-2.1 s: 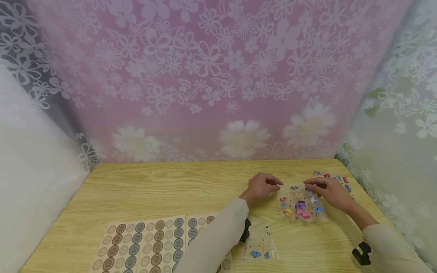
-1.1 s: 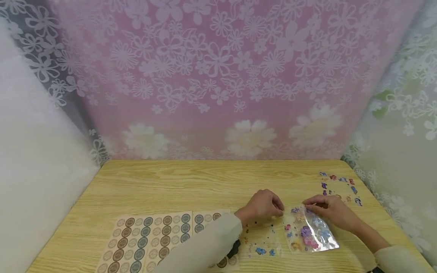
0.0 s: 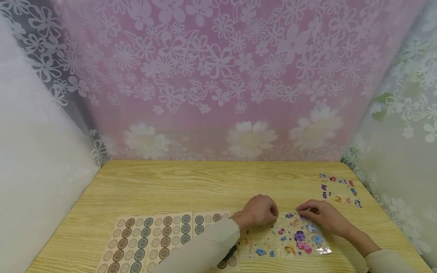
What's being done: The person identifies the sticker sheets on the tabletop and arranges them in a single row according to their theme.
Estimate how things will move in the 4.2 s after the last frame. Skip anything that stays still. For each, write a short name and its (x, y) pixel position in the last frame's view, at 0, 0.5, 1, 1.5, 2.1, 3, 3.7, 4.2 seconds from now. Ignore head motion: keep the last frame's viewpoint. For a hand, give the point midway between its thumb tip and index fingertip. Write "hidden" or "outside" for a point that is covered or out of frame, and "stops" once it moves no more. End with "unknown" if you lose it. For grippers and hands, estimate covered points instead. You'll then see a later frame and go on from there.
left hand: (280, 217) (280, 218) (280, 218) (282, 220) (281, 220) (281, 221) (288, 207) (295, 194)
right hand: (303, 210) (302, 210) (302, 211) (302, 211) (302, 211) (308, 213) (311, 209) (322, 194)

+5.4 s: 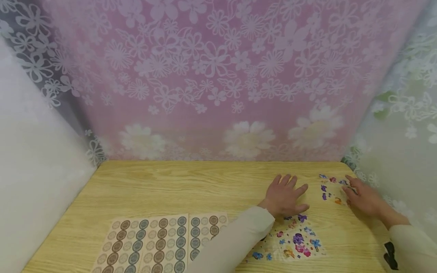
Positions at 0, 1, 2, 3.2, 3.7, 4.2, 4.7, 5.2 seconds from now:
clear sticker sheet with a border of small ponies: (339, 190) (339, 190) (316, 196) (300, 199) (301, 200) (303, 202) (306, 202) (307, 202)
left hand: (313, 196) (317, 199) (301, 188) (294, 181) (295, 183) (293, 184) (293, 188) (292, 193)
right hand: (348, 180) (346, 179) (327, 184) (308, 187) (320, 189) stops

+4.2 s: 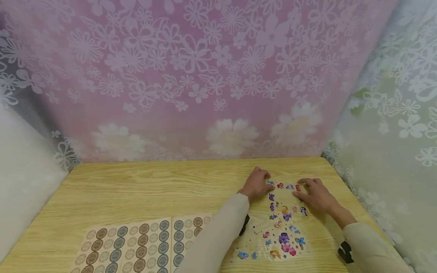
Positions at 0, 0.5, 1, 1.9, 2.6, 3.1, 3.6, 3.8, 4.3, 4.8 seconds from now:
clear sticker sheet with a border of small ponies: (286, 199) (289, 198) (289, 198) (287, 196) (304, 194) (331, 224) (331, 235) stops
left hand: (277, 181) (277, 184) (276, 189) (279, 179) (296, 179) (314, 206) (313, 217) (311, 218) stops
right hand: (299, 187) (299, 185) (299, 185) (299, 182) (317, 176) (336, 201) (333, 212) stops

